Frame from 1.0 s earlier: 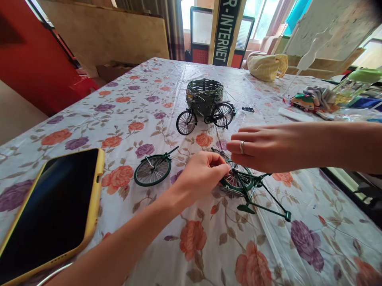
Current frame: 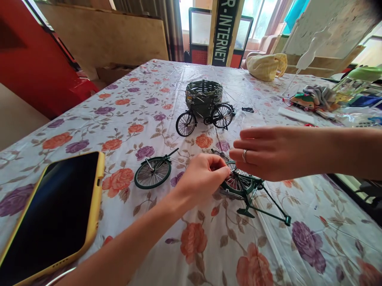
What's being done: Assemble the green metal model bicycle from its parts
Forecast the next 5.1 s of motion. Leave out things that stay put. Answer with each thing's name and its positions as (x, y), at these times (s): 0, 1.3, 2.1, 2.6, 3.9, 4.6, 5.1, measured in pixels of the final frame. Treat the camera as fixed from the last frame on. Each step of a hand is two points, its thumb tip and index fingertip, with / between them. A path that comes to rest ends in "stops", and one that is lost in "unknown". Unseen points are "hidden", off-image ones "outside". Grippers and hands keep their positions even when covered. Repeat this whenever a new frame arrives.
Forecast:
green model bicycle frame with rear wheel: (247, 188) (236, 161) (231, 146) (231, 140) (232, 137) (234, 134) (241, 131)
small black-handled screwdriver: hidden (245, 148) (247, 147) (250, 145) (250, 152) (254, 151) (251, 152)
left hand: (230, 171)/(231, 178) (235, 158)/(222, 159) (225, 160)/(218, 165) (226, 158)/(218, 163) (227, 169)/(226, 188) (228, 166)/(229, 158) (227, 166)/(235, 164)
right hand: (243, 160)/(247, 166) (260, 159)/(263, 164) (259, 152)/(257, 158) (264, 154)/(258, 154) (264, 170)/(254, 160) (257, 159)/(262, 167) (260, 169)/(249, 162)

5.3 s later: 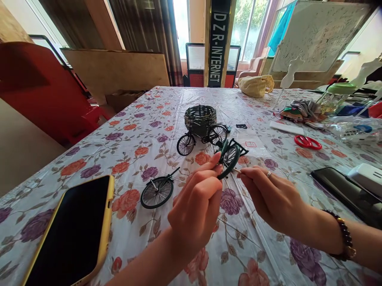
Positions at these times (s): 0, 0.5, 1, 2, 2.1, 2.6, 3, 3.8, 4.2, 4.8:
green model bicycle frame with rear wheel: (229, 156) (228, 158) (225, 157) (222, 158) (222, 158) (220, 156) (221, 158) (213, 156) (200, 152) (212, 153)
small black-handled screwdriver: (240, 172) (238, 173) (238, 171) (235, 170) (235, 170) (234, 165) (232, 168) (267, 147) (261, 174) (267, 178)
left hand: (217, 187)/(226, 193) (217, 187)/(222, 198) (216, 185)/(216, 194) (214, 182)/(212, 197) (215, 181)/(212, 197) (216, 178)/(209, 191) (215, 181)/(210, 200) (206, 160)/(188, 160) (186, 150)/(168, 153) (204, 156)/(186, 157)
right hand: (249, 185)/(239, 182) (242, 179)/(254, 196) (241, 174)/(245, 187) (237, 169)/(245, 185) (236, 174)/(246, 184) (238, 177)/(233, 176) (234, 174)/(242, 188) (258, 153)/(258, 156) (260, 182)/(260, 184) (266, 167)/(260, 168)

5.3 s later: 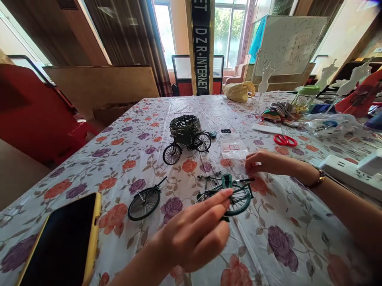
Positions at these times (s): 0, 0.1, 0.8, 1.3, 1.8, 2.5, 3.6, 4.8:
green model bicycle frame with rear wheel: (226, 194) (229, 200) (232, 204) (234, 203) (234, 204) (235, 204) (238, 203) (239, 199)
left hand: (220, 233)/(225, 237) (231, 247)/(232, 246) (237, 244)/(237, 242) (238, 238)/(236, 244) (240, 239)/(238, 244) (239, 237)/(238, 239) (240, 229)/(246, 226) (238, 224)/(242, 218)
right hand: (248, 173)/(250, 176) (249, 168)/(250, 172) (270, 208)/(269, 206) (300, 254)/(279, 244) (283, 251)/(270, 248) (277, 228)/(266, 222) (259, 216)/(256, 214) (263, 183)/(260, 190)

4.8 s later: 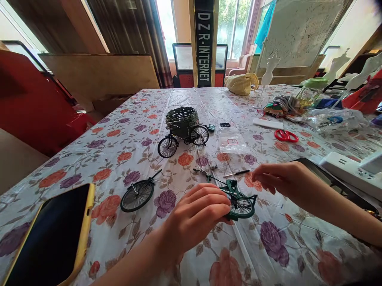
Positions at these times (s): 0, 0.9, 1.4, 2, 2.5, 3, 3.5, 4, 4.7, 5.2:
green model bicycle frame with rear wheel: (232, 195) (228, 199) (226, 197) (228, 196) (228, 196) (228, 197) (228, 198) (228, 198) (223, 201) (222, 200)
left hand: (229, 220)/(233, 214) (229, 222)/(232, 217) (226, 218)/(229, 213) (228, 220)/(229, 217) (228, 219)/(227, 217) (222, 223)/(228, 221) (224, 225)/(227, 222) (224, 225)/(228, 222) (228, 245)/(236, 232) (232, 254)/(239, 238)
right hand: (258, 180)/(255, 186) (251, 187)/(241, 185) (251, 209)/(234, 208) (250, 214)/(231, 207) (251, 221)/(233, 210) (257, 222)/(236, 216) (256, 224)/(237, 215) (257, 229)/(240, 221) (256, 228)/(246, 225) (262, 237)/(246, 230)

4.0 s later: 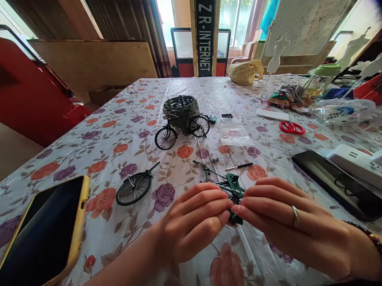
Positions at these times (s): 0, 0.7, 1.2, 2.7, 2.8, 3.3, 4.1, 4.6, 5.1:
green model bicycle frame with rear wheel: (231, 192) (225, 196) (224, 194) (224, 195) (224, 195) (223, 194) (223, 194) (225, 197) (224, 197)
left hand: (225, 221)/(230, 219) (231, 245)/(240, 230) (234, 253)/(242, 235) (240, 261)/(247, 235) (241, 261)/(246, 235) (239, 259)/(246, 233) (239, 261)/(245, 233) (236, 267)/(247, 239) (239, 259)/(247, 238)
right hand: (264, 227)/(245, 218) (262, 226)/(250, 222) (268, 234)/(250, 227) (264, 231)/(250, 224) (264, 225)/(251, 221) (268, 232)/(251, 232) (262, 234)/(250, 231) (252, 149)/(249, 152) (232, 151)/(231, 154)

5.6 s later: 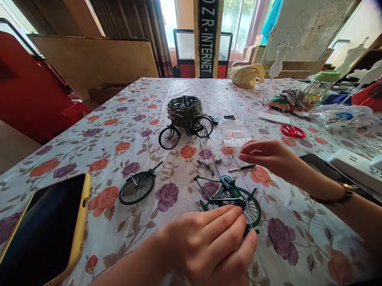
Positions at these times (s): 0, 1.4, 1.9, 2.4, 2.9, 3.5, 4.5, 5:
left hand: (248, 262)/(254, 237) (251, 265)/(254, 238) (250, 264)/(255, 236) (250, 261)/(253, 234) (253, 269)/(256, 241) (250, 263)/(254, 235) (251, 258)/(259, 232) (257, 262)/(259, 237)
right hand: (241, 158)/(239, 161) (248, 198)/(248, 200) (254, 197)/(250, 201) (264, 206)/(248, 201) (264, 203)/(250, 198) (260, 206)/(249, 198) (263, 205)/(250, 203) (272, 214)/(253, 211)

